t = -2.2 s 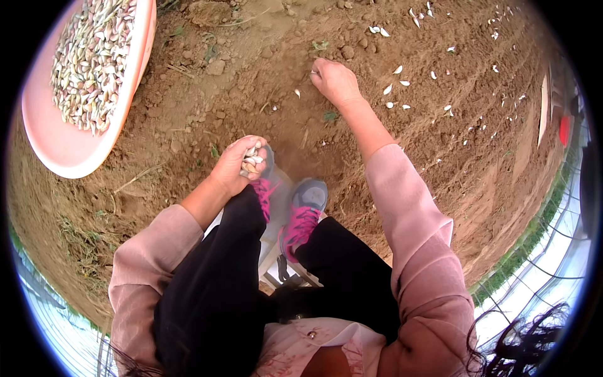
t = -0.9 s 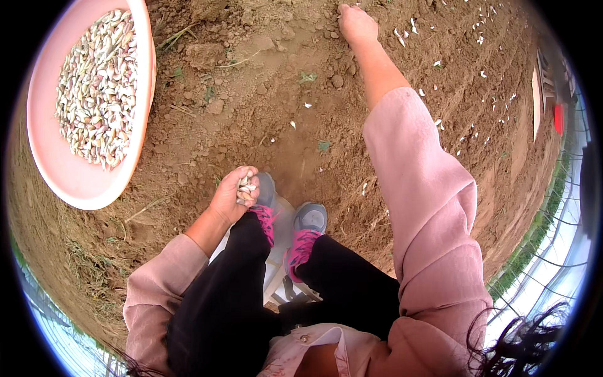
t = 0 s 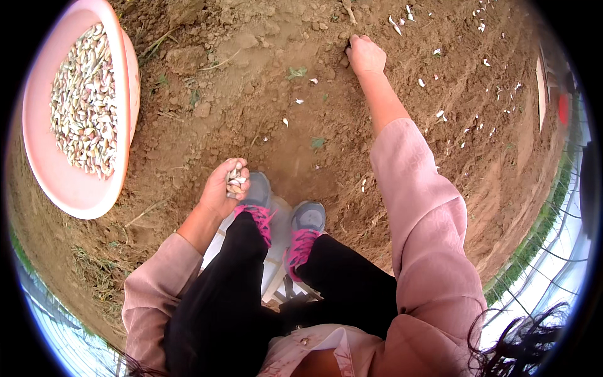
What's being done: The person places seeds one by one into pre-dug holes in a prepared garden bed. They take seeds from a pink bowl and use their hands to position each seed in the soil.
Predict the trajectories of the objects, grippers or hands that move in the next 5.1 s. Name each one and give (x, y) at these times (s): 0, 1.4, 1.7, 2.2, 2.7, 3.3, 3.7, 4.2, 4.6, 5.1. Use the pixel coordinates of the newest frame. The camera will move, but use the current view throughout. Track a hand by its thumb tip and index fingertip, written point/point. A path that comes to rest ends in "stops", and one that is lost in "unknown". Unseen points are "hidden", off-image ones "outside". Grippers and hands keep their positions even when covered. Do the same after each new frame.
handful of garlic cloves: (235, 181) (229, 178) (227, 177) (227, 174) (226, 173) (218, 170) (212, 167) (210, 167) (211, 165) (216, 146)
left hand: (232, 160)/(241, 164) (228, 156)/(235, 161) (224, 157)/(232, 161) (225, 154)/(233, 158) (222, 154)/(230, 159) (215, 149)/(222, 154) (210, 148)/(218, 151) (207, 147)/(215, 150) (207, 145)/(215, 148) (213, 123)/(222, 128)
right hand: (349, 49)/(355, 45) (352, 56)/(354, 52) (352, 49)/(352, 45) (363, 38)/(365, 36) outside (375, 30)/(377, 28) (391, 28)/(396, 26) (389, 21)/(392, 26) (387, 20)/(392, 26) (416, 30)/(415, 31)

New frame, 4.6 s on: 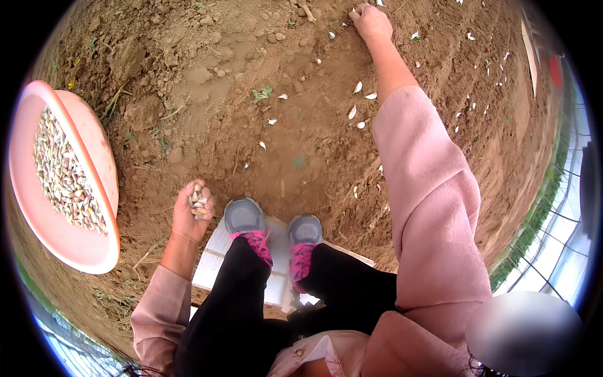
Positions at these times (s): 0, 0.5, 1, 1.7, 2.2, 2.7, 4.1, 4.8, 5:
handful of garlic cloves: (198, 202) (197, 185) (208, 177) (184, 191) (179, 192) (186, 191) stops
white garlic clove: (415, 35) (415, 35) (415, 35) (415, 35) (416, 45) (416, 50) hidden hidden hidden
left hand: (190, 183)/(199, 184) (189, 163)/(200, 166) (203, 155)/(213, 161) (178, 171)/(187, 174) (174, 173)/(182, 175) (178, 171)/(187, 175) stops
right hand: (356, 9)/(363, 14) (390, 14)/(389, 15) (427, 59)/(425, 61) (412, 37)/(415, 40) (412, 46)/(414, 50) (409, 54)/(413, 52) (395, 74)/(397, 71) (393, 71)/(393, 66) (400, 82)/(399, 76)

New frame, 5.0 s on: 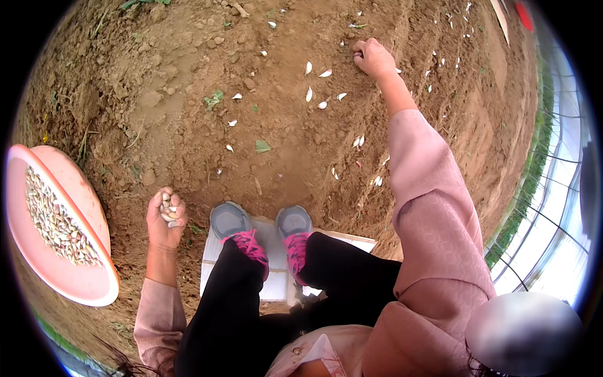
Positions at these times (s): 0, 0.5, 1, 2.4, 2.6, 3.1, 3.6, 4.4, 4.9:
handful of garlic cloves: (168, 208) (169, 208) (169, 208) (176, 207) (179, 206) (184, 206) stops
white garlic clove: (325, 74) (325, 74) (325, 74) (339, 73) hidden hidden hidden hidden hidden
left hand: (158, 192)/(167, 193) (160, 192)/(169, 193) (160, 191)/(170, 191) (167, 190)/(176, 191) (170, 188)/(178, 189) (173, 188)/(183, 190) unknown
right hand: (358, 54)/(357, 48) (340, 62)/(340, 57) (341, 59)/(343, 56) (342, 80)/(340, 75) (347, 91)/(343, 85) (324, 108)/(325, 104) (322, 106)/(320, 101) (321, 107)/(322, 104) (338, 99)/(338, 94)

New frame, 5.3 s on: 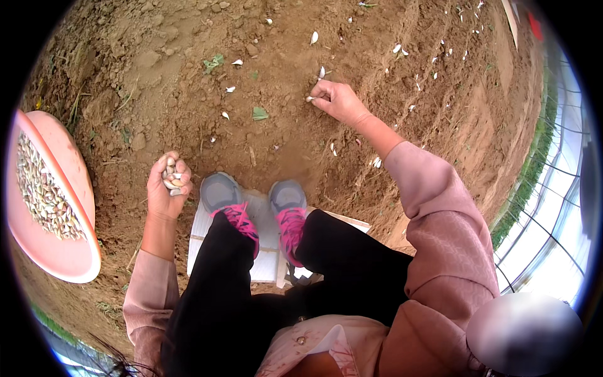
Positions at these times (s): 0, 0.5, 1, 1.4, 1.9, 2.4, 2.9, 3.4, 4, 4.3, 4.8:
handful of garlic cloves: (171, 175) (173, 175) (177, 176) (173, 177) (175, 177) (178, 177) (176, 178) (177, 178) (180, 176) (185, 175) (216, 175)
white garlic clove: (322, 72) (324, 73) (297, 122) (281, 131) (281, 131) (281, 131) (281, 131) (276, 143) hidden hidden hidden
white garlic clove: (314, 38) (314, 38) (314, 38) (314, 38) (297, 99) (295, 120) hidden hidden hidden hidden hidden
left hand: (163, 156)/(174, 156) (164, 156)/(174, 157) (167, 156)/(178, 157) (163, 159)/(174, 160) (166, 157)/(177, 157) (169, 158)/(180, 157) (167, 159)/(178, 158) (169, 158)/(180, 158) (172, 156)/(182, 157) (176, 156)/(186, 156) (210, 150)/(222, 154)
right hand: (315, 102)/(316, 98) (325, 75)/(332, 71) (302, 123)/(303, 119) (297, 84)/(309, 75) (300, 103)/(302, 94) (292, 137)/(295, 133) (300, 122)/(305, 118) (297, 139)/(294, 133) (289, 138)/(289, 134) (291, 138)/(291, 135) (273, 159)/(274, 148)

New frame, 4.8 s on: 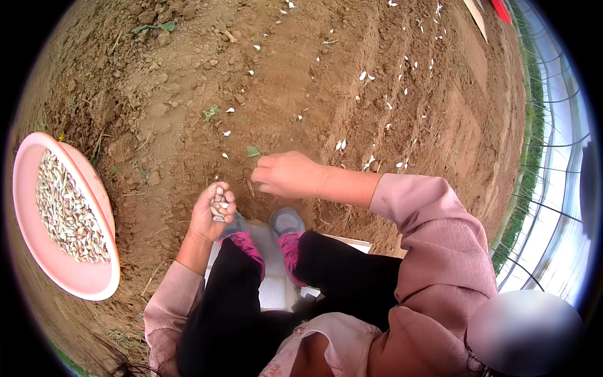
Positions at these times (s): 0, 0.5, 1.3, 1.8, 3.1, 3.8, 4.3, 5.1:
handful of garlic cloves: (220, 205) (223, 216) (237, 227) (240, 228) stops
white garlic clove: hidden (347, 167) (328, 187) stops
white garlic clove: (338, 145) (338, 145) (338, 145) (338, 145) (338, 145) (338, 145) (338, 145) (349, 124)
left hand: (213, 184)/(223, 187) (220, 194)/(230, 196) (232, 205)/(242, 208) (236, 208)/(245, 212) (238, 213)/(246, 217) stops
right hand: (264, 187)/(265, 178) (350, 170)/(349, 164) (323, 186)/(323, 184) (336, 168)/(339, 166) (339, 152)/(340, 150) (342, 142)/(343, 136) (340, 143)/(343, 141) (347, 125)/(349, 121)

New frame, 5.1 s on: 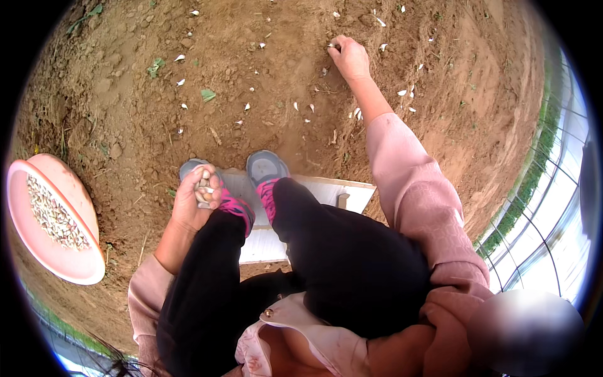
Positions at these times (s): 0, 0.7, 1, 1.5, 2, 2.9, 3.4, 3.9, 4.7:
handful of garlic cloves: (204, 188) (203, 188) (201, 188) (194, 194) (190, 197) (184, 200) (184, 201) (180, 203) (179, 193)
white garlic clove: hidden hidden outside outside outside outside (346, 6) stops
left hand: (199, 168)/(209, 171) (198, 167)/(206, 172) (197, 168)/(204, 174) (188, 172)/(194, 181) (184, 175)/(190, 182) (178, 182)/(185, 187) (176, 182)/(184, 185) (173, 184)/(181, 186) (170, 172)/(180, 177)
right hand: (332, 49)/(335, 44) (298, 105)/(301, 98) (336, 46)/(337, 41) (340, 17)/(345, 14) (341, 16)/(342, 12) outside (342, 7)/(346, 6) outside (319, 39)/(318, 34)

